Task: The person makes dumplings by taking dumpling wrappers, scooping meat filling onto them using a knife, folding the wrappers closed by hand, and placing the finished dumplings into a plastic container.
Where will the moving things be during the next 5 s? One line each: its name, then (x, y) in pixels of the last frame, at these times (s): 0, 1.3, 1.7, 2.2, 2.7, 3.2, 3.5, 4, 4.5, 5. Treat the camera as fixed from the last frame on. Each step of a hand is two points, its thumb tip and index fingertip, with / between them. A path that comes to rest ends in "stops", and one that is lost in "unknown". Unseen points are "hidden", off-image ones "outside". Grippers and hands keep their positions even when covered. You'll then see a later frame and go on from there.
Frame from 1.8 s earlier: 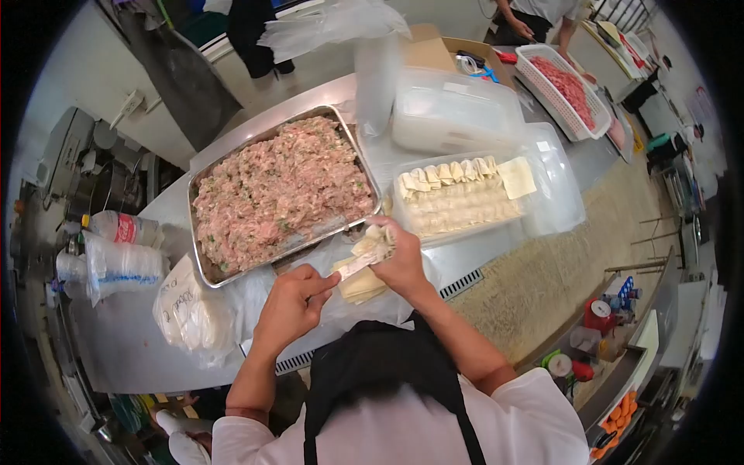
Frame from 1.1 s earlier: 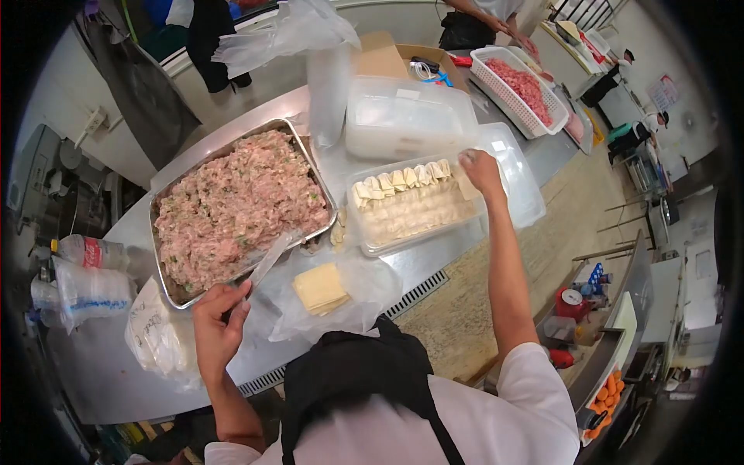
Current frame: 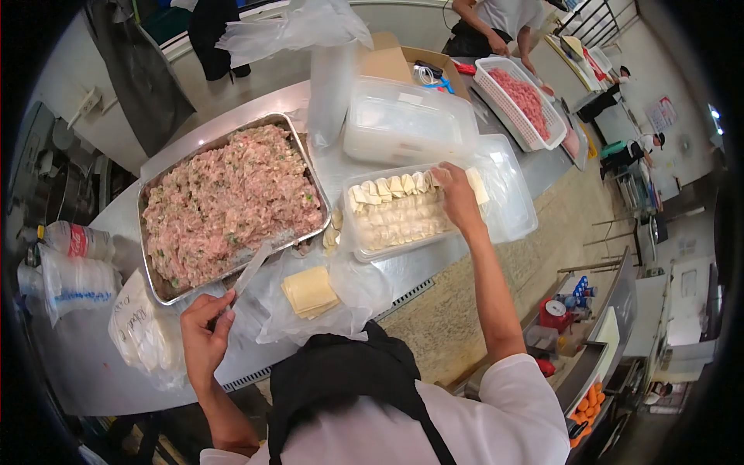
metal table knife: (242, 281) (231, 289) (237, 285) (218, 285) (277, 240) (251, 237) (271, 245) (272, 242) (307, 255) (268, 242)
square dumpling wrapper: (477, 186) (477, 186) (469, 187) (496, 193) (403, 251) (379, 273) (361, 265) (363, 249) (324, 241) (353, 240)
left hand: (231, 318)/(230, 294) (224, 323)/(222, 299) (228, 320)/(227, 296) (216, 303)/(215, 281) (258, 254)/(270, 240) (236, 248)/(238, 246) (255, 254)/(266, 245) (262, 244)/(279, 231) (280, 280)/(292, 260) (250, 248)/(255, 242)
right hand: (449, 189)/(435, 169) (432, 191)/(426, 169) (478, 188)/(489, 186) (522, 196)/(519, 183) (425, 238)/(418, 222) (414, 265)/(392, 242) (390, 250)/(372, 239) (393, 232)/(373, 222) (355, 221)/(335, 212) (390, 214)/(369, 205)

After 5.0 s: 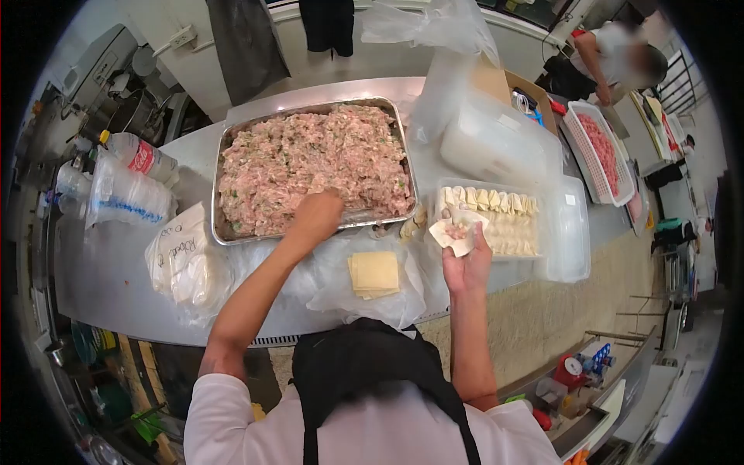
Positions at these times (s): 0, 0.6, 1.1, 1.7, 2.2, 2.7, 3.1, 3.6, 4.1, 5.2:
metal table knife: (351, 214) (332, 208) (320, 220) (385, 238) (399, 235) (371, 227) (365, 240) (355, 240) (344, 243) (310, 228)
square dumpling wrapper: (458, 231) (463, 238) (449, 236) (434, 225) (440, 217) (470, 238) (531, 211) (549, 200) (546, 205) (539, 207)
square dumpling wrapper: (374, 272) (374, 272) (374, 272) (374, 272) (374, 272) (374, 272) (374, 272) (374, 272) (374, 272) (394, 254)
left hand: (332, 215)/(338, 211) (322, 213)/(337, 206) (302, 221)/(320, 214) (351, 258)/(368, 245) (370, 257)/(387, 243) (336, 259)/(355, 236) (333, 268)/(349, 247) (327, 267)/(340, 246) (319, 269)/(328, 248) (285, 234)/(296, 225)
right hand: (481, 221)/(463, 208) (485, 229)/(468, 215) (469, 227)/(455, 217) (450, 217)/(433, 203) (456, 229)/(439, 198) (464, 230)/(460, 229) (525, 203)/(525, 207) (546, 203)/(552, 197) (547, 207)/(550, 202) (414, 241)/(399, 241)

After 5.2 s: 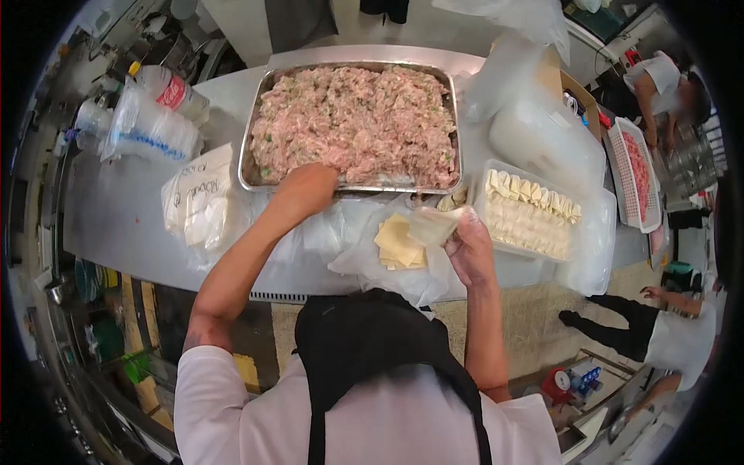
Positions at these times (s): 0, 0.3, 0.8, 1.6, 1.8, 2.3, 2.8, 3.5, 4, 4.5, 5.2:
metal table knife: (346, 184) (349, 182) (342, 166) (369, 205) (377, 212) (390, 205) (352, 187) (350, 196) (335, 196) (307, 195) (327, 174)
square dumpling wrapper: (434, 227) (443, 241) (434, 241) (421, 197) (417, 191) (424, 185) (583, 242) (504, 188) (508, 192) hidden hidden
left hand: (319, 186)/(332, 179) (327, 184)/(336, 179) (318, 173)/(329, 166) (340, 226)/(358, 211) (349, 229)/(368, 214) (355, 231)/(374, 210) (318, 219)/(333, 193) (319, 229)/(331, 204) (312, 227)/(321, 202) (295, 216)/(304, 193) (310, 177)/(326, 174)
right hand: (460, 217)/(442, 214) (477, 223)/(445, 208) (455, 230)/(429, 219) (437, 185)/(420, 173) (437, 181)/(422, 169) (414, 218)/(424, 179) (587, 219)/(569, 230) (489, 198)/(504, 188) (503, 196)/(510, 187) (388, 243)/(396, 238) (411, 233)/(414, 234)

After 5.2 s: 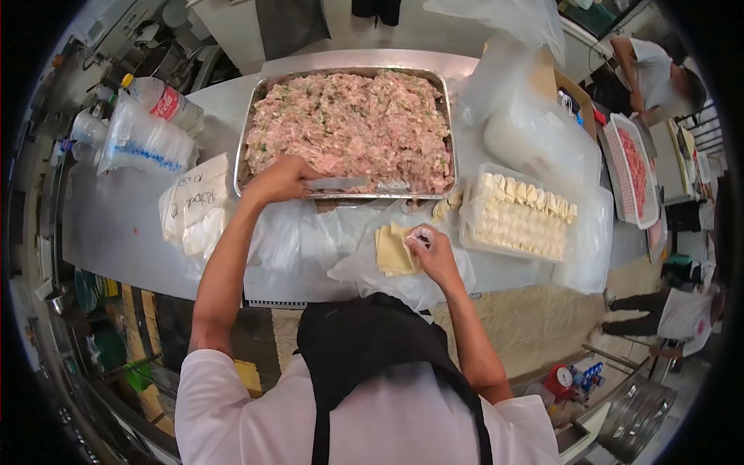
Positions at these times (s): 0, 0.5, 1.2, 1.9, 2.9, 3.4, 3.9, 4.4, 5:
metal table knife: (322, 184) (397, 216) (395, 212) (375, 216) (386, 205) (396, 220) (398, 241) (469, 263) (409, 258)
square dumpling wrapper: (398, 244) (402, 243) (404, 244) (451, 243) (411, 203) (433, 206) (419, 231) (480, 279) (507, 352)
left hand: (305, 187)/(321, 183) (401, 246)/(394, 237) (398, 243)/(390, 233) (377, 241)/(371, 233) (355, 223)/(367, 215) (368, 245)/(383, 233) (365, 255)/(383, 246) (438, 294)/(439, 280) (387, 290)/(390, 273)
right hand: (407, 239)/(411, 240) (405, 233)/(402, 240) (409, 236)/(402, 242) (482, 240)/(463, 229) (439, 196)/(415, 182) (453, 198)/(438, 183) (423, 232)/(429, 213) (496, 273)/(477, 277) (524, 342)/(503, 350)

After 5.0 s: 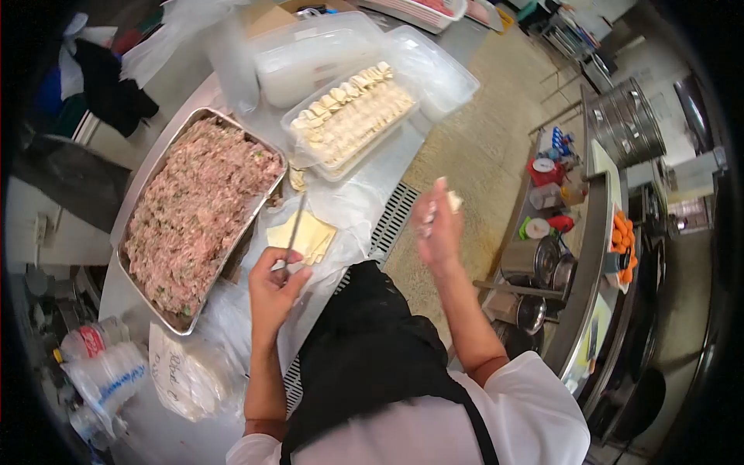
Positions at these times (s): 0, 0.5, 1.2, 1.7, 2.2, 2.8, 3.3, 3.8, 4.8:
metal table knife: (293, 236) (216, 298) (223, 299) (216, 300) (218, 255) (223, 244) (222, 240) (247, 245) (216, 267)
square dumpling wrapper: (451, 201) (336, 110) (319, 130) hidden hidden hidden hidden hidden hidden
square dumpling wrapper: (301, 236) (301, 236) (301, 236) (290, 241) (303, 187) (303, 182) (271, 202) (275, 189) (353, 109)
left hand: (309, 272)/(295, 260) (243, 308)/(232, 310) (245, 308)/(235, 310) (230, 315)/(221, 313) (206, 273)/(207, 263) (212, 267)/(215, 249) (220, 259)/(217, 241) (248, 274)/(242, 257) (222, 303)/(212, 284)
right hand: (441, 180)/(435, 204) (331, 119)/(327, 106) (322, 147)/(320, 133) (298, 251)/(294, 243) (305, 155)/(279, 175) (296, 172)/(275, 169) (260, 182)/(241, 191) (260, 168)/(242, 173) (333, 102)/(343, 114)

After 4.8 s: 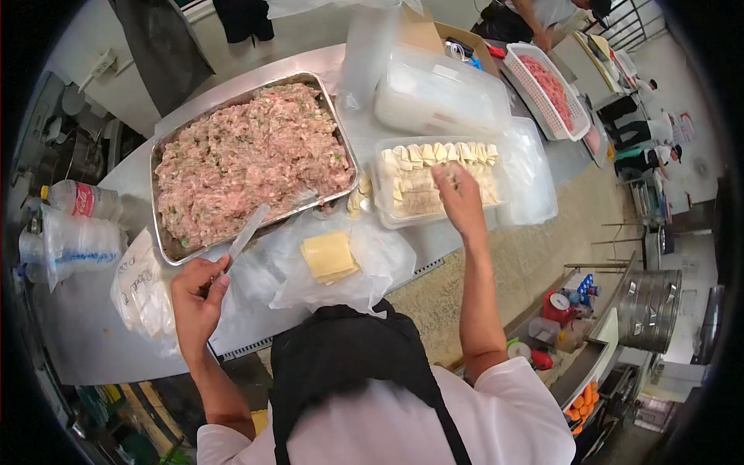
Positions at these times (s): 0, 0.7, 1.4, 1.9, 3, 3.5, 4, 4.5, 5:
metal table knife: (239, 244) (245, 245) (228, 255) (241, 255) (260, 259) (309, 248) (312, 243) (250, 199) (242, 205)
square dumpling wrapper: (445, 176) (406, 193) hidden hidden hidden hidden hidden hidden hidden
square dumpling wrapper: (328, 255) (328, 255) (328, 255) (327, 257) (330, 253) (332, 251) (363, 243) (371, 235) (364, 237)
left hand: (226, 280)/(226, 258) (232, 281)/(232, 258) (227, 280)/(222, 259) (239, 279)/(233, 259) (255, 283)/(251, 264) (326, 268)/(312, 264) (324, 266)/(308, 255) (232, 220)/(242, 211) (227, 217)/(237, 204)
right hand: (437, 168)/(437, 183) (401, 207)/(411, 193) (328, 273)/(319, 252) (335, 277)/(328, 238) (343, 272)/(339, 263) (334, 254)/(336, 254) (385, 234)/(367, 231) (384, 228)/(364, 214) (376, 225)/(357, 210)

